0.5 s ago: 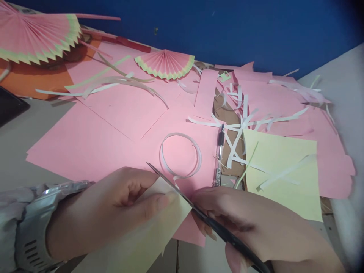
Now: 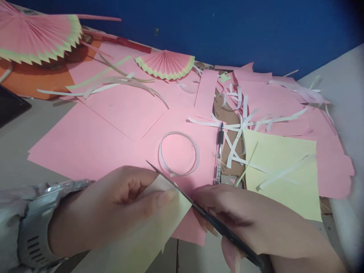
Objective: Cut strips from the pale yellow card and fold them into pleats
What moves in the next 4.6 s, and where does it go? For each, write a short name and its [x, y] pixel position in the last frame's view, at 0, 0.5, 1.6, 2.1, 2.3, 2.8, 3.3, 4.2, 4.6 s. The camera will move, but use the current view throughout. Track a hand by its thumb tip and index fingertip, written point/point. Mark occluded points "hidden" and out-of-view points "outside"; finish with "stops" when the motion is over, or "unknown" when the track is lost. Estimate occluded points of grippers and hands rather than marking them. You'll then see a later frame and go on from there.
black-handled scissors: hidden hidden [254, 204] [258, 143] [252, 143] stops
pale yellow card strip: [139, 237] [139, 237] [128, 254] [77, 233] [93, 211] [132, 176] [158, 188] [144, 169] [147, 162]
thin white tape roll: [179, 154] [179, 154] [179, 154] [179, 154] [179, 154] [179, 154] [211, 135] [203, 143] [164, 155]
left hand: [170, 191]/[144, 210] [171, 189]/[144, 208] [164, 201]/[166, 210] [141, 176]/[138, 172] [138, 179]/[147, 141] [147, 199]/[159, 155] [173, 214]/[186, 166] [93, 245]/[114, 197] [114, 235]/[129, 182]

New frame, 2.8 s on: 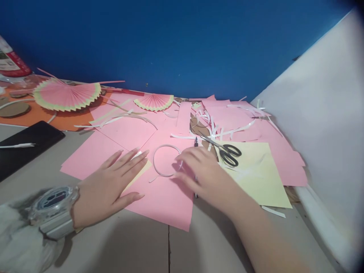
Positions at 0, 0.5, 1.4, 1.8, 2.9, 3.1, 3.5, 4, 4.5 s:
pale yellow card strip: [134, 176] [152, 184] [142, 171] [144, 167] [151, 165] [152, 163] [151, 166] stops
thin white tape roll: [167, 161] [184, 143] [181, 149] [156, 160] [151, 167] [152, 165] [152, 168] stops
left hand: [145, 194]/[152, 160] [163, 202]/[172, 167] [104, 233]/[122, 189] [120, 227]/[131, 181] [111, 236]/[131, 186] [112, 234]/[131, 186] [114, 231]/[132, 185] [113, 234]/[131, 185] [111, 236]/[130, 189]
right hand: [180, 172]/[179, 165] [188, 156]/[186, 159] [185, 156]/[184, 160] [144, 167]/[145, 172] [146, 184]/[145, 188] [148, 184]/[145, 188] [146, 184]/[145, 191] [140, 185]/[144, 194] [139, 185]/[143, 194]

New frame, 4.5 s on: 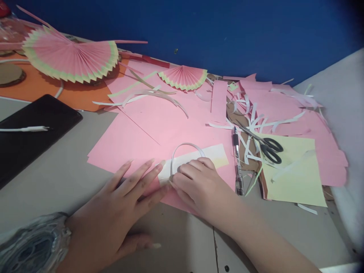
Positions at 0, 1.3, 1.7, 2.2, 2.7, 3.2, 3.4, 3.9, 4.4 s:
pale yellow card strip: [192, 162] [183, 168] [181, 173] [181, 166] [184, 165] [181, 172] [181, 174] [188, 188] [185, 187]
thin white tape roll: [188, 163] [181, 166] [178, 169] [177, 170] [180, 171] [194, 167] [182, 155] [195, 166] [202, 169]
left hand: [156, 234]/[170, 186] [152, 196]/[157, 187] [150, 195]/[158, 197] [154, 203]/[160, 208] [152, 202]/[162, 205] [150, 204]/[160, 210] [150, 202]/[161, 205] stops
right hand: [177, 181]/[183, 191] [182, 187]/[182, 193] [189, 180]/[191, 184] [172, 199]/[168, 190] [177, 200]/[163, 185] [183, 185]/[191, 155] [180, 196]/[179, 156] [176, 192]/[176, 193] [184, 193]/[188, 199]

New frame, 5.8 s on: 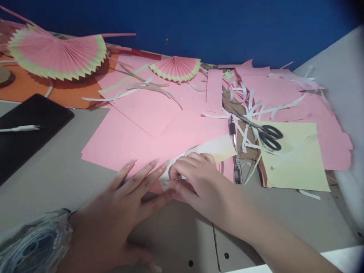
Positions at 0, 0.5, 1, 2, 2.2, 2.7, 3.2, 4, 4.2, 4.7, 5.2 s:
left hand: [156, 260]/[178, 190] [158, 250]/[174, 192] [157, 255]/[175, 192] [158, 257]/[169, 191] [159, 257]/[170, 190] [156, 259]/[170, 192] [153, 259]/[171, 193] [153, 261]/[172, 193] [152, 265]/[173, 195] [153, 254]/[172, 193] [151, 260]/[170, 191]

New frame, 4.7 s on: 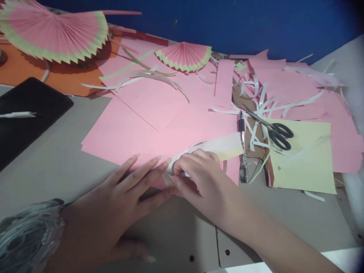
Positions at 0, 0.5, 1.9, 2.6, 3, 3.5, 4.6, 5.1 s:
pale yellow card strip: [201, 150] [201, 150] [201, 150] [201, 150] [201, 150] [204, 148] [194, 154] [196, 155]
thin white tape roll: [193, 162] [193, 161] [193, 161] [193, 161] [193, 161] [194, 155] [212, 152] [215, 152]
left hand: [155, 250]/[176, 189] [153, 256]/[174, 188] [153, 252]/[170, 185] [152, 245]/[174, 190] [152, 258]/[171, 183] [156, 213]/[168, 168] [156, 216]/[169, 171] [155, 219]/[168, 172]
right hand: [176, 175]/[180, 182] [175, 175]/[181, 182] [176, 174]/[181, 182] [175, 174]/[181, 181] [175, 173]/[181, 181] [176, 163]/[177, 171] [226, 165]/[212, 147] [229, 169]/[229, 173]

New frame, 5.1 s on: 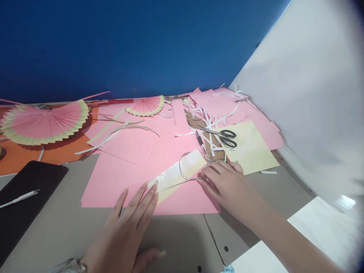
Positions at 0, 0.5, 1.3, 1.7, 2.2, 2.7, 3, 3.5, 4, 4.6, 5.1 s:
thin white tape roll: [192, 166] [195, 159] [210, 159] stops
left hand: [160, 246]/[159, 198] [159, 241]/[159, 197] [162, 243]/[159, 197] [164, 245]/[160, 196] [164, 244]/[161, 196] [163, 244]/[160, 198] [158, 234]/[160, 194] [167, 236]/[168, 191] [166, 245]/[167, 192] stops
right hand: [201, 178]/[204, 180] [222, 167]/[212, 167] [227, 163]/[227, 164] [221, 168]/[220, 152] [174, 178]/[182, 182] [174, 174]/[181, 179] [176, 173]/[182, 180] [176, 173]/[180, 179] stops

